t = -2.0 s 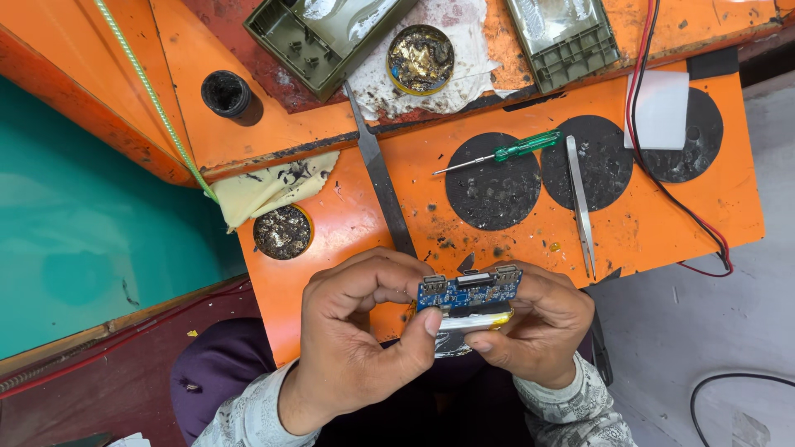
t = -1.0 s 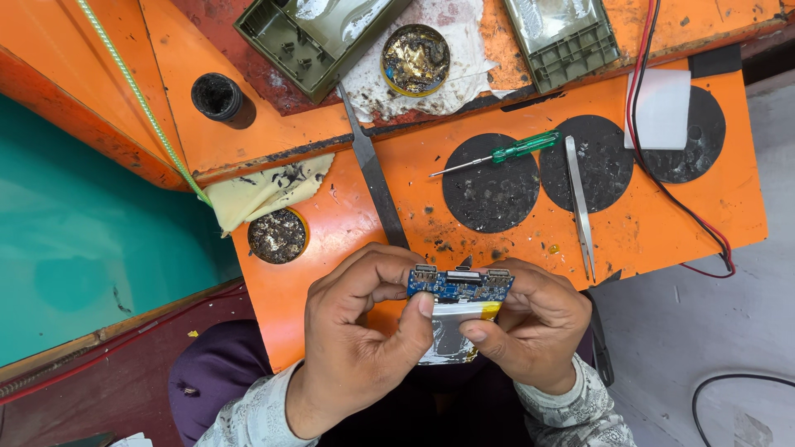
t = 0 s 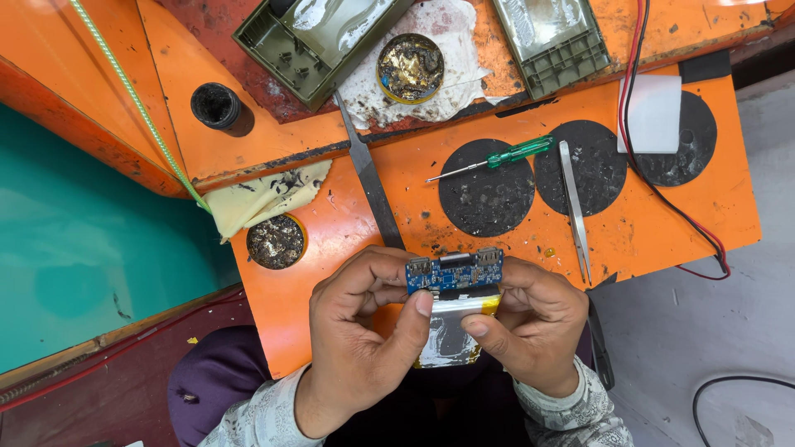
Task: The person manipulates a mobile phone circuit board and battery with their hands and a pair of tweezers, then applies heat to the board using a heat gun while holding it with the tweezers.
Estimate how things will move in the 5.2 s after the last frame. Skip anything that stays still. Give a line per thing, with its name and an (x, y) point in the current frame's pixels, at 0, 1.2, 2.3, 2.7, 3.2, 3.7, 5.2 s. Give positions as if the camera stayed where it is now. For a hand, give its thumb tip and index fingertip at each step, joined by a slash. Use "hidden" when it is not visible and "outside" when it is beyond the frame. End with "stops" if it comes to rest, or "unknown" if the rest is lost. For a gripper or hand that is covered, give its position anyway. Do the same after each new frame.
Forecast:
blue circuit board with attached silver battery: (452, 310) (359, 279) (358, 286) (360, 290) (354, 283) (355, 283) (382, 270)
metal tweezers: (575, 210) (575, 210) (575, 210) (575, 210) (575, 210) (575, 210) (311, 171)
left hand: (428, 298)/(420, 281) (338, 286)/(335, 231) (366, 321)/(358, 248) (366, 325)/(364, 258) (356, 327)/(371, 264) (354, 327)/(369, 263) (354, 270)/(367, 223)
right hand: (473, 317)/(477, 270) (422, 306)/(429, 266) (410, 297)/(419, 253) (404, 306)/(385, 228) (401, 300)/(387, 232) (404, 312)/(399, 232) unknown

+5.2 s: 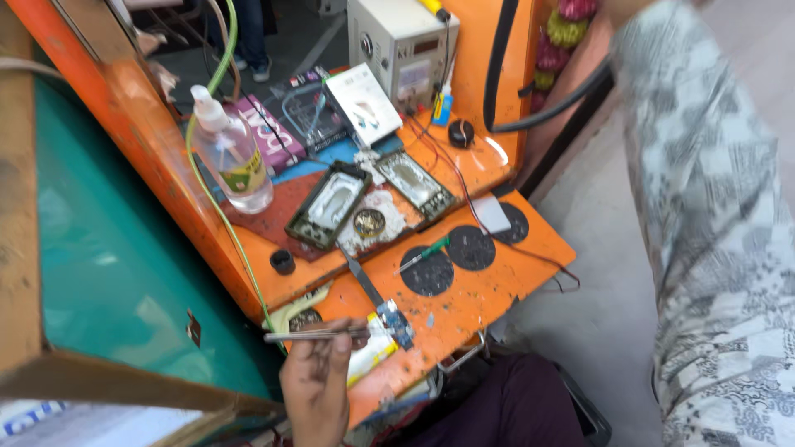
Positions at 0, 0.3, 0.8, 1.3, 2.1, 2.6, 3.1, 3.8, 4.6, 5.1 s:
metal tweezers: (317, 335) (332, 348) (340, 364) (350, 387) (396, 394) (511, 306) (478, 358) (456, 367) stops
black heat gun with hose: hidden hidden hidden (493, 199) outside (378, 296) (353, 280) (330, 284) (337, 285) (339, 288)
left hand: (344, 340)/(344, 322) (342, 344)/(341, 332) (342, 344)/(345, 332) (350, 394)/(344, 375) outside/(397, 441) (410, 303)/(409, 283) (373, 274)/(373, 256) (355, 284)/(356, 271) (364, 279)/(371, 268) (371, 278)/(378, 268)
right hand: (565, 4)/outside (545, 28)/(553, 10) (523, 52)/(532, 37) (542, 195)/(540, 163) outside (470, 329)/(471, 322) (429, 352)/(434, 346) (406, 363)/(407, 357) (411, 361)/(421, 359) (410, 360)/(420, 357)

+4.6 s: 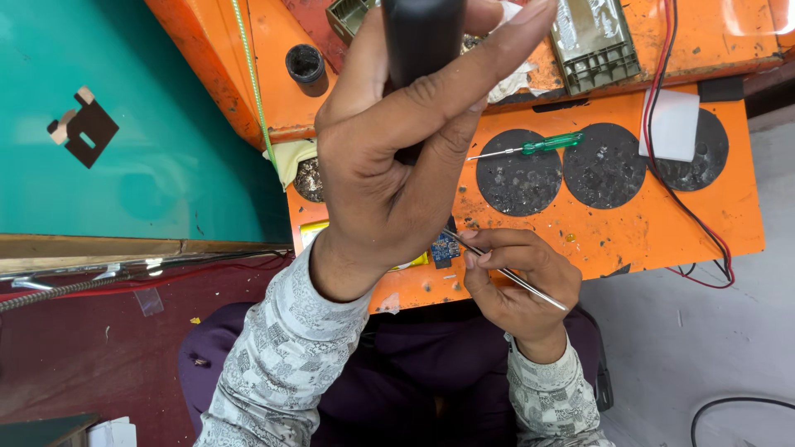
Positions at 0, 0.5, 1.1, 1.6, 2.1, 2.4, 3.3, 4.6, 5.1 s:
black heat gun with hose: (424, 56) (423, 67) (434, 67) (428, 69) (428, 71) stops
left hand: (495, 75)/(539, 49) (509, 81)/(554, 57) (517, 88)/(562, 66) (512, 90)/(556, 68) (511, 95)/(560, 67) (509, 96)/(558, 69) (513, 97)/(557, 67) stops

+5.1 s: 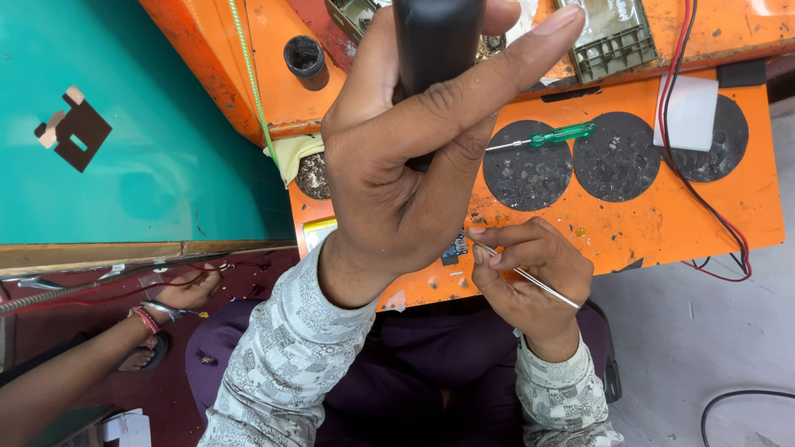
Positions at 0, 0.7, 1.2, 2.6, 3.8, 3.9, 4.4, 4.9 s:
metal tweezers: (520, 271) (556, 243) (613, 39) (611, 65) (628, 70) (634, 71) (630, 68) (657, 46)
black heat gun with hose: (436, 62) (448, 47) (448, 48) (454, 42) (448, 44) (445, 45) stops
left hand: (525, 83)/(578, 45) (511, 76)/(557, 34) (509, 82)/(551, 28) (531, 77)/(580, 28) (528, 76)/(578, 26) (525, 80)/(575, 19) (523, 81)/(568, 37) (522, 78)/(560, 41)
right hand: (477, 244)/(500, 255) (521, 227)/(551, 233) (561, 41)/(600, 27) (575, 64)/(590, 61) (595, 80)/(610, 85) (600, 79)/(617, 86) (600, 76)/(611, 84) (618, 43)/(643, 34)

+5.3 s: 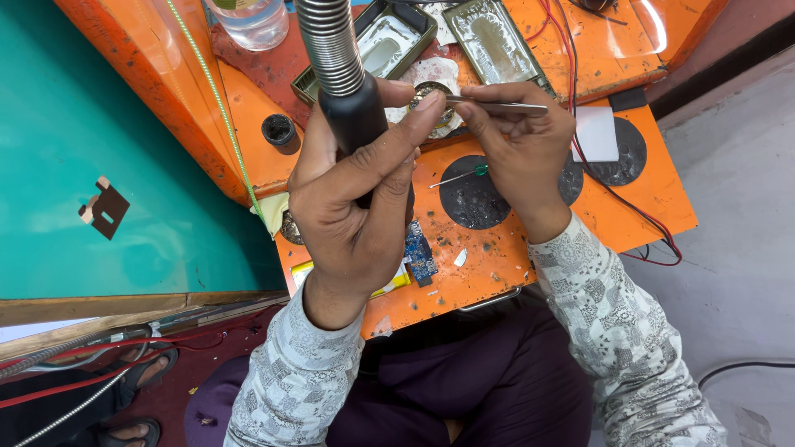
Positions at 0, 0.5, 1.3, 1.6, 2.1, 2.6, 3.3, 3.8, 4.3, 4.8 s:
metal tweezers: (496, 104) (497, 101) (493, 110) (492, 111) (488, 115) (487, 115) (551, 201) (500, 260) stops
black heat gun with hose: (358, 125) (359, 125) (365, 127) (366, 127) (367, 130) (365, 132) (367, 142) (371, 142) (383, 140) (380, 144)
left hand: (412, 143)/(426, 110) (417, 141)/(433, 113) (422, 141)/(439, 118) (423, 145)/(438, 120) (423, 150)/(437, 118) (425, 147)/(437, 124) (411, 152)/(419, 134) (400, 162)/(404, 145) stops
right hand: (466, 108)/(475, 93) (466, 106)/(477, 89) (463, 110)/(470, 101) (463, 109)/(470, 101) (461, 114)/(466, 105) (460, 112)/(464, 104) (547, 203)/(574, 199) (479, 259)/(499, 255) (468, 262)/(486, 260) (466, 264)/(487, 262)

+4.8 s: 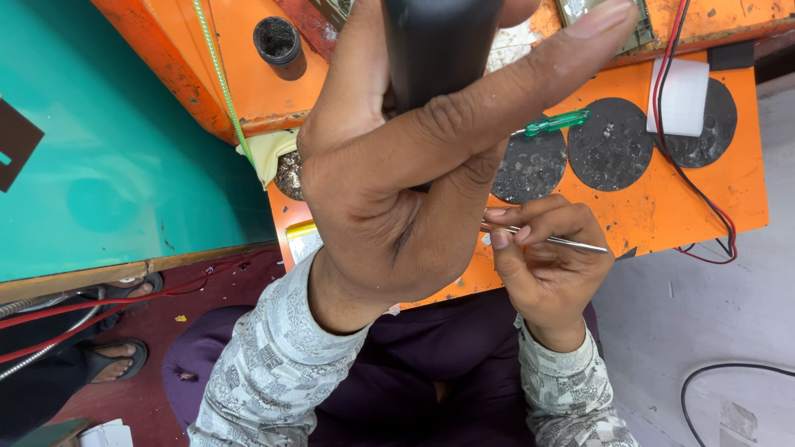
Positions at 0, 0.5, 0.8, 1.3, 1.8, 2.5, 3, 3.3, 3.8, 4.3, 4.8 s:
black heat gun with hose: (437, 62) (423, 67) (418, 69) (427, 71) (437, 69) (430, 73) (420, 70) (432, 74) stops
left hand: (459, 93)/(477, 66) (467, 93)/(489, 70) (467, 93)/(488, 72) (473, 92)/(494, 72) (472, 93)/(493, 73) (478, 94)/(499, 73) (482, 92)/(504, 71) (478, 93)/(500, 73) (479, 92)/(504, 75) (487, 92)/(514, 75) (489, 93)/(517, 75)
right hand: (498, 229)/(526, 232) (496, 233)/(523, 237) stops

